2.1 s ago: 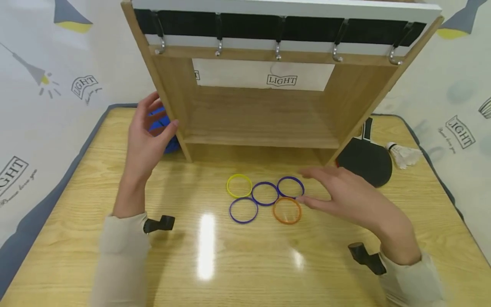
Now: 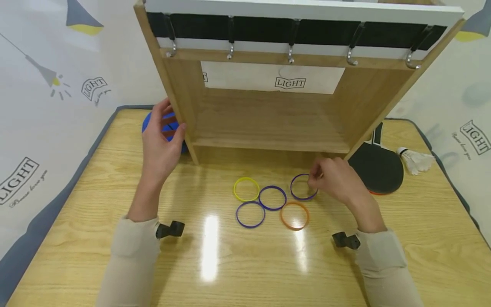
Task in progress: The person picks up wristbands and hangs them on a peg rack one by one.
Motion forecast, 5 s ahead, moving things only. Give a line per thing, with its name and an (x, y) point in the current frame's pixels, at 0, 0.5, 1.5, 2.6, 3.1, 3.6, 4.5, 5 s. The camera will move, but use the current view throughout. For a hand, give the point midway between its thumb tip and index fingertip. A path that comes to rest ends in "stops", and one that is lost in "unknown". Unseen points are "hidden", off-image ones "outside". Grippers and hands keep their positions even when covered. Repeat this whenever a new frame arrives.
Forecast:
blue wristband: (304, 187) (300, 185) (301, 187) (299, 182) (257, 172) (178, 99) (181, 72) (179, 74)
right hand: (309, 179) (303, 177) (304, 181) (302, 177) (268, 169) (206, 101) (209, 90) (264, 143)

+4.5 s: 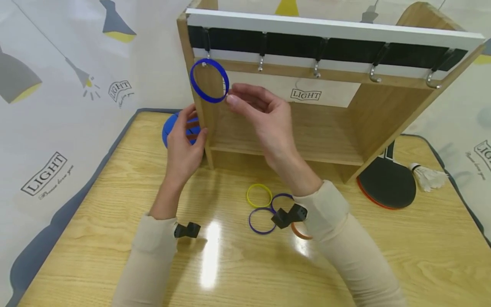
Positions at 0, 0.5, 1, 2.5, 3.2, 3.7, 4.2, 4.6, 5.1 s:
orange wristband: (302, 229) (302, 229) (302, 229) (308, 223) (310, 222) (313, 221) (315, 211) (314, 211) (302, 200)
right hand: (236, 98) (282, 150) (311, 209) (314, 212) (313, 209) (316, 210) (319, 205) (319, 205) (305, 193)

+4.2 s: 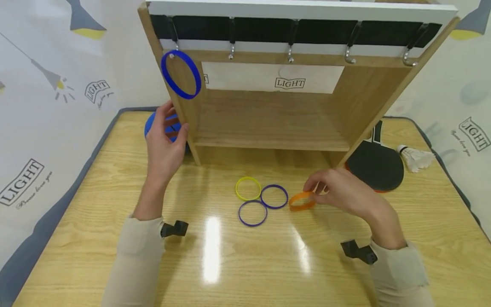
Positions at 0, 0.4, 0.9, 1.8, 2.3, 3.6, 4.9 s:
orange wristband: (302, 201) (302, 201) (288, 191) (231, 71) (232, 72) (233, 76) (233, 76)
right hand: (307, 195) (306, 195) (291, 184) (256, 78) (255, 82) (285, 186) (285, 184)

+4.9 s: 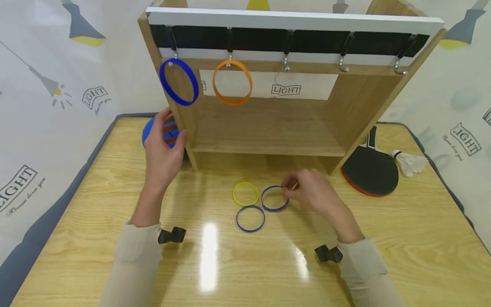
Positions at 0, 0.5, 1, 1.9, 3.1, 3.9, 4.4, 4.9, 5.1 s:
blue wristband: (275, 199) (272, 203) (268, 168) (284, 83) (282, 86) stops
blue wristband: (250, 218) (250, 218) (250, 218) (250, 218) (250, 218) (251, 220) (264, 218) (267, 223) (274, 208)
right hand: (282, 188) (274, 198) (284, 160) (306, 89) unknown

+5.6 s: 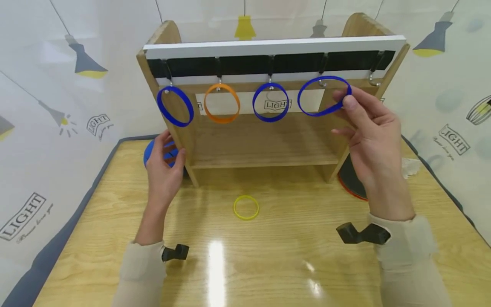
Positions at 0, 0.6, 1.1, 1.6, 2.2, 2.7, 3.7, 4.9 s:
yellow wristband: (246, 207) (246, 207) (246, 207) (246, 207) (252, 217) (263, 205) (262, 207) (379, 93)
right hand: (341, 101) (333, 108) (296, 148) (258, 200) (258, 202) (265, 194) (266, 197) (397, 98)

